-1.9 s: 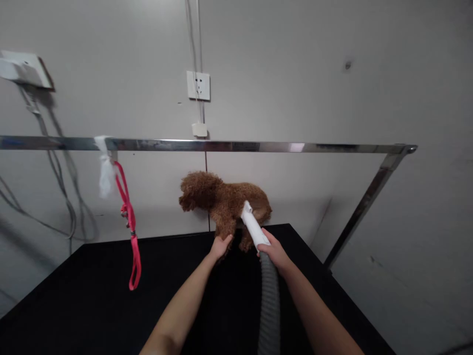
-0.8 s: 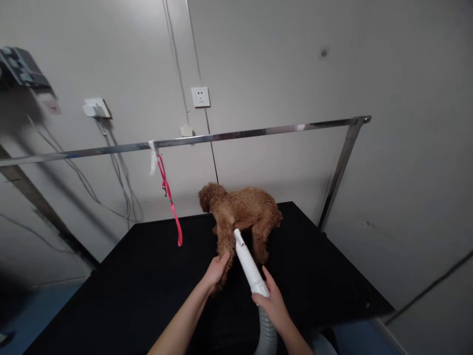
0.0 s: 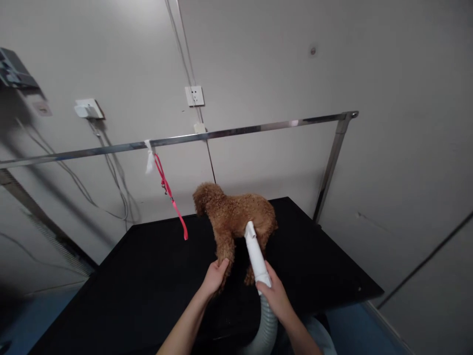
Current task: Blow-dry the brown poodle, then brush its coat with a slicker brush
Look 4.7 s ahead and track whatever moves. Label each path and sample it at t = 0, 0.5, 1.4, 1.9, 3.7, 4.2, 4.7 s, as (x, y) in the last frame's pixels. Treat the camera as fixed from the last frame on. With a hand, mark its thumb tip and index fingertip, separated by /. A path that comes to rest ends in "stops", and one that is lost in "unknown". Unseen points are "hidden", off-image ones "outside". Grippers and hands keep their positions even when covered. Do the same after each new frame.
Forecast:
white dryer nozzle with gray hose: (256, 256) (257, 258) (251, 288) (252, 301) (250, 278) (258, 265) (268, 287)
brown poodle: (235, 214) (235, 218) (237, 224) (236, 224) (234, 220) stops
left hand: (229, 258)/(231, 265) (228, 261)/(229, 266) (220, 257)/(226, 263) (223, 249)/(226, 250) (224, 245)/(226, 247) (226, 256)/(225, 254) (226, 254)/(228, 254)
right hand: (258, 287)/(260, 262) (264, 285)/(264, 260) (272, 315)/(263, 281) (275, 325)/(263, 290) (263, 293)/(257, 270) (269, 274)/(266, 264) (282, 296)/(274, 293)

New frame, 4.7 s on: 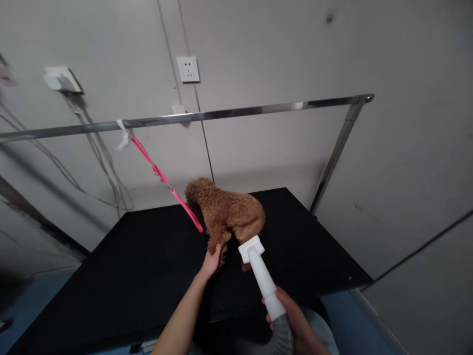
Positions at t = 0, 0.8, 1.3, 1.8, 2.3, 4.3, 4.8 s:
white dryer nozzle with gray hose: (262, 276) (265, 282) (252, 291) (246, 277) (241, 266) (255, 251) (251, 254)
left hand: (222, 243)/(224, 243) (224, 244)/(223, 240) (229, 233)/(231, 240) (230, 254)/(228, 251) (227, 245)/(226, 244) (226, 247)/(226, 246) unknown
right hand: (276, 286)/(268, 282) (274, 285)/(267, 296) (262, 293)/(251, 306) unknown

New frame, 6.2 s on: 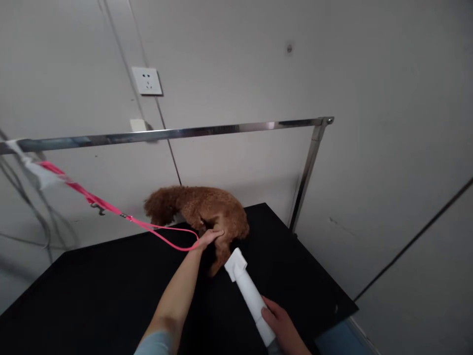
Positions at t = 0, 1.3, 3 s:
white dryer nozzle with gray hose: (250, 294) (237, 236) (234, 307)
brown poodle: (205, 209) (195, 195) (207, 217)
left hand: (226, 229)/(225, 230) (224, 198)/(222, 201) (208, 238)/(212, 235)
right hand: (261, 303)/(256, 293) (245, 245)/(245, 233) (255, 352)/(245, 301)

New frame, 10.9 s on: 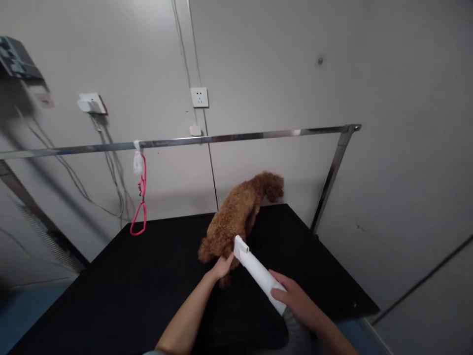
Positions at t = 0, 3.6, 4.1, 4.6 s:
white dryer nozzle with gray hose: (260, 275) (287, 337) (286, 345) (278, 343)
right hand: (274, 288)/(267, 269) outside/(292, 338) outside/(288, 345) outside/(285, 337)

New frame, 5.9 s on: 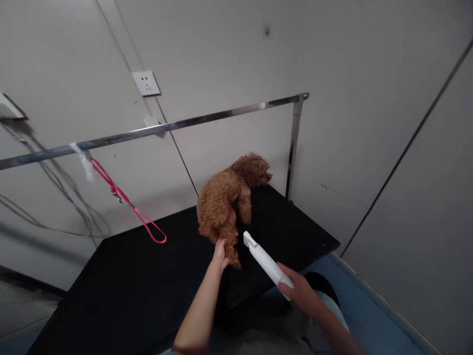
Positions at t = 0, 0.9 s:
white dryer nozzle with gray hose: (268, 264) (255, 254)
left hand: (229, 235)/(233, 233) (220, 247)/(218, 251)
right hand: (281, 286)/(276, 265) (269, 269)/(260, 254)

